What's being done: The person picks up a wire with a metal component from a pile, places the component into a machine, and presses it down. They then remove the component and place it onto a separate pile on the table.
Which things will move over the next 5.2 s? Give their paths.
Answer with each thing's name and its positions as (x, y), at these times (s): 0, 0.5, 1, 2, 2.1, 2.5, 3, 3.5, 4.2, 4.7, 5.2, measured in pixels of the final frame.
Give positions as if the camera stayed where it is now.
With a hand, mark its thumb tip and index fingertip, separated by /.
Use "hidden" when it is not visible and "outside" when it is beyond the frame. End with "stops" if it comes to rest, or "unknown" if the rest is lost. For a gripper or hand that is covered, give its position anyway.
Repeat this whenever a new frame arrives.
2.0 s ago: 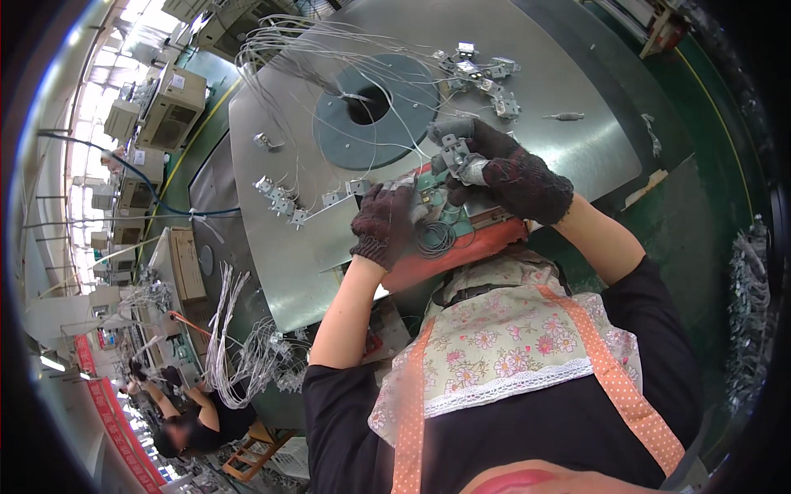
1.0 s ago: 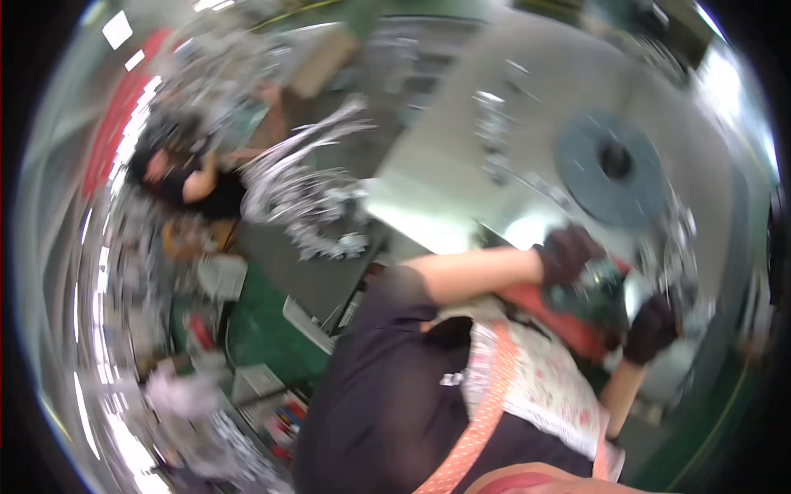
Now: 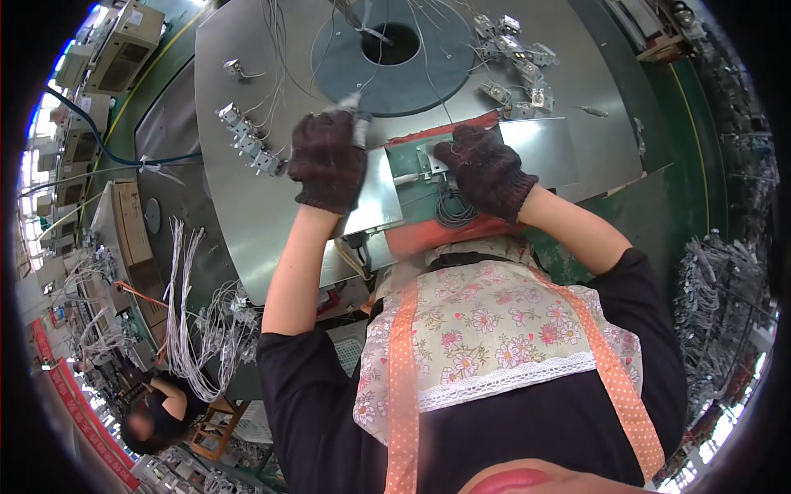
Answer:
metal component with wire: (434, 163) (443, 164) (451, 165) (447, 167) (446, 169) (449, 169) (446, 164) stops
metal component with wire: hidden hidden hidden hidden hidden hidden hidden (555, 67) (600, 155) (564, 136) (552, 132)
left hand: (363, 121)/(353, 106) (447, 181)/(447, 155) (452, 175)/(437, 139) (442, 176)/(433, 141) (440, 178)/(431, 143) (442, 178)/(433, 144) (441, 173)/(434, 140) (445, 171)/(434, 138) (440, 177)/(432, 139) (436, 173)/(433, 142) (447, 174)/(437, 139)
right hand: (455, 171)/(441, 153) (453, 184)/(437, 152) (543, 96)/(531, 77) (519, 64)/(513, 37) (523, 54)/(522, 31) (552, 69)/(530, 41) (501, 67)/(504, 50) (546, 86)/(535, 58) (633, 146)/(576, 103) (588, 159)/(541, 99) (565, 158)/(529, 99)

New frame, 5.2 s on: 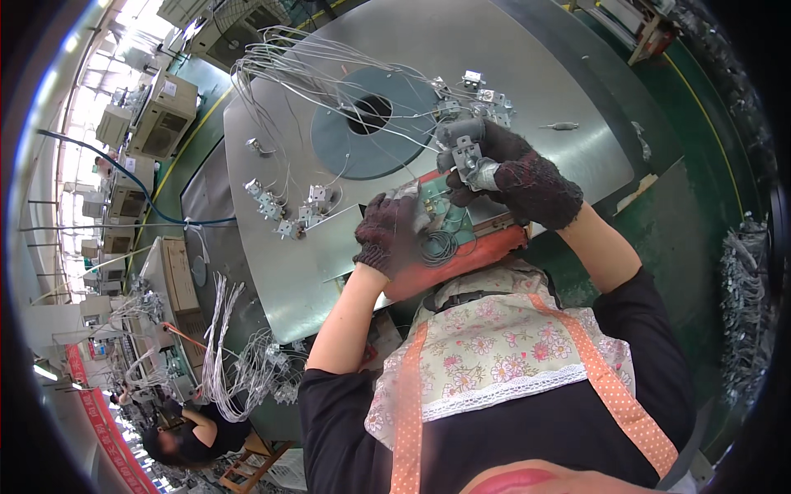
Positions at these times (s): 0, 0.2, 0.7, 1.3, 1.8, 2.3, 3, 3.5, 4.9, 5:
metal component with wire: (467, 158) (467, 156) (471, 160) (441, 198) (412, 212) (420, 212) (430, 211) (428, 210) stops
metal component with wire: hidden hidden hidden hidden hidden hidden hidden (493, 134) (476, 151) (478, 150)
left hand: (429, 219)/(415, 190) (431, 219)/(416, 192) (427, 218)/(416, 193) (381, 185)/(376, 170) (345, 183)/(334, 171) (428, 224)/(423, 204) (431, 221)/(413, 192) stops
right hand: (480, 177)/(445, 136) (478, 174)/(446, 136) (492, 175)/(458, 134) (444, 221)/(427, 184) (431, 214)/(421, 204) (430, 230)/(401, 184) (503, 137)/(484, 118) (507, 129)/(497, 123) (480, 151)/(453, 129) (482, 150)/(456, 127)

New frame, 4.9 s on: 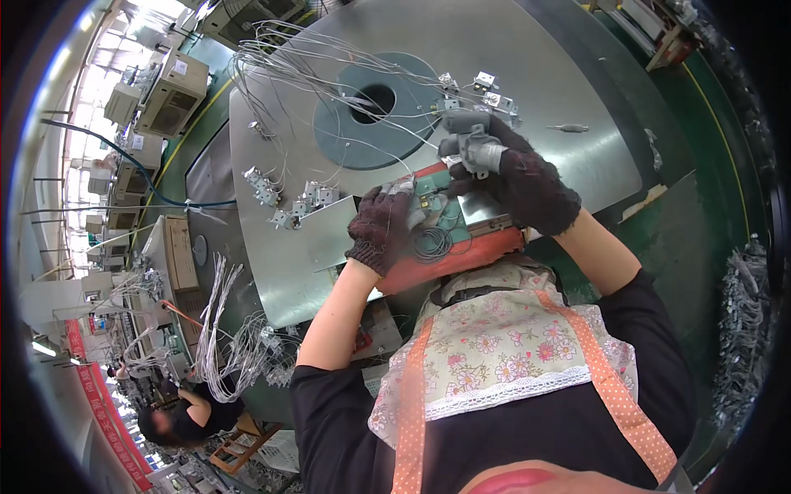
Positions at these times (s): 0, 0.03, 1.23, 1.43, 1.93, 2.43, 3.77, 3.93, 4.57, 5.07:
metal component with wire: (473, 149) (476, 148) (475, 145) (475, 150) (535, 120) (419, 205) hidden hidden hidden hidden
left hand: (422, 215)/(409, 182) (423, 215)/(409, 182) (420, 215)/(408, 183) (421, 215)/(409, 183) (423, 212)/(414, 187) (393, 175)/(388, 169) (423, 205)/(414, 186) (432, 190)/(426, 187) (433, 179)/(427, 173) (432, 176)/(423, 171)
right hand: (478, 151)/(451, 125) (480, 150)/(455, 123) (485, 171)/(455, 121) (487, 172)/(457, 121) (566, 127)/(489, 121) (440, 216)/(417, 193) (448, 146)/(426, 132) (452, 136)/(433, 119) (465, 114)/(450, 89) (462, 132)/(453, 116)

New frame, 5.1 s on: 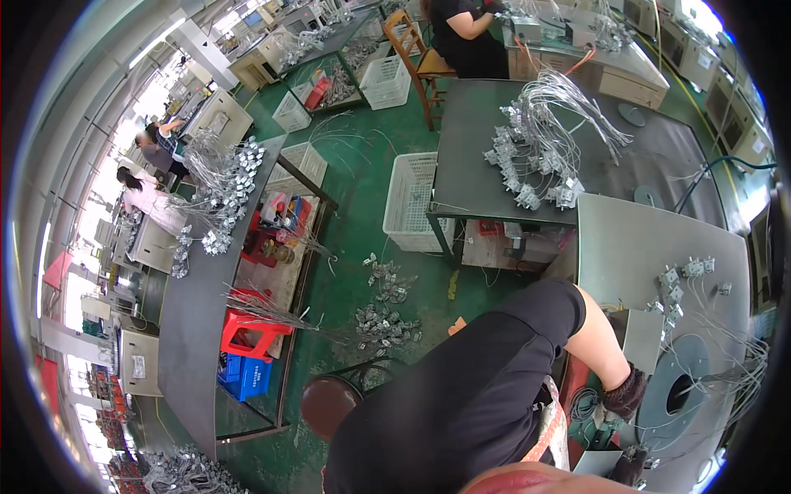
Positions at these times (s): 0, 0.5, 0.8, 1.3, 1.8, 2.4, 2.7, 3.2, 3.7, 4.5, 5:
metal component with wire: hidden hidden hidden hidden (599, 411) (598, 424) (596, 423) (593, 421) (590, 419) (655, 353) hidden
metal component with wire: hidden hidden hidden hidden (631, 478) (617, 492) (623, 493) (625, 488) (625, 483) (611, 466) (612, 413)
left hand: (610, 416)/(617, 410) (609, 410)/(618, 407) (614, 414)/(618, 411) (607, 413)/(616, 408) (589, 412)/(612, 413) (593, 422)/(615, 421) (594, 421)/(614, 420) (593, 418)/(607, 425) (593, 416)/(605, 423) (661, 361)/(664, 361) (668, 360)/(687, 357)
right hand: (620, 467)/(631, 465) outside/(628, 491) outside/(626, 491) (625, 476)/(636, 474) (623, 493)/(644, 470) outside/(634, 482) outside/(637, 484) outside/(641, 477) (617, 489)/(640, 473) (601, 470)/(624, 462) (594, 429)/(617, 419)

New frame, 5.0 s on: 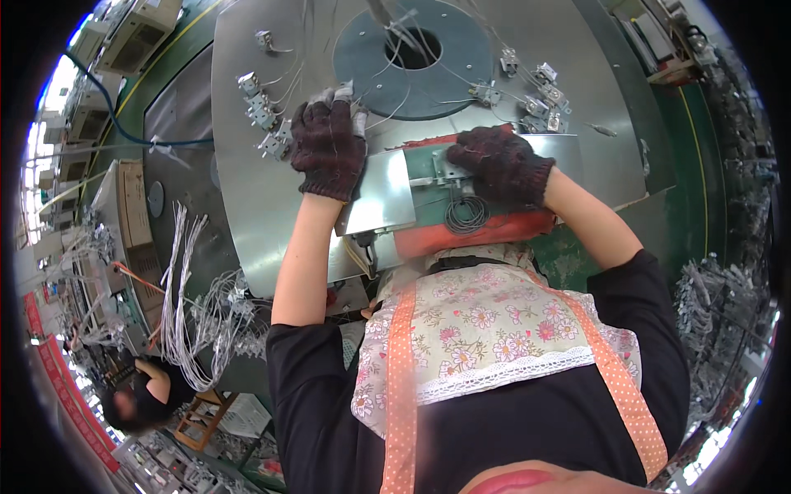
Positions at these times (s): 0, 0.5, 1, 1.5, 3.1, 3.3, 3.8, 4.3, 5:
metal component with wire: (450, 167) (444, 166) (454, 171) (465, 175) (451, 176) (447, 178) (448, 177) (455, 175) (457, 179)
metal component with wire: (486, 94) (486, 94) (486, 94) (486, 94) (537, 107) (545, 136) (541, 150) (507, 123) (508, 132)
left hand: (361, 116)/(347, 91) (369, 118)/(359, 90) (454, 187)/(451, 163) (457, 181)/(444, 146) (449, 188)/(444, 147) (444, 189)/(439, 149) (452, 187)/(441, 150) (446, 180)/(446, 149) (454, 180)/(455, 156)
right hand: (476, 179)/(455, 156) (470, 173)/(454, 155) (457, 187)/(437, 140) (502, 94)/(497, 77) (548, 130)/(523, 112) (539, 145)/(520, 117) (571, 159)/(514, 109) (524, 118)/(483, 96) (536, 150)/(490, 102)

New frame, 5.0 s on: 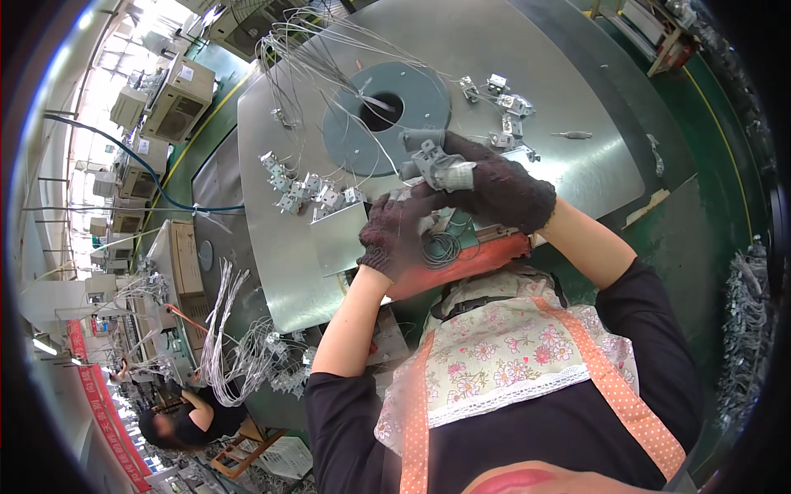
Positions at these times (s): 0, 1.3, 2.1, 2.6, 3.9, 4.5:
metal component with wire: (431, 164) (414, 156) (390, 208) (397, 215) (435, 209) (427, 214)
left hand: (433, 220)/(431, 198) (426, 217)/(425, 196) (349, 194)/(342, 188) (396, 207)/(388, 179) (438, 220)/(420, 190) (437, 219)/(420, 187)
right hand: (446, 172)/(410, 144) (480, 150)/(434, 150) (442, 218)/(424, 205) (437, 230)/(409, 178) (520, 159)/(501, 152) (572, 139)/(551, 100)

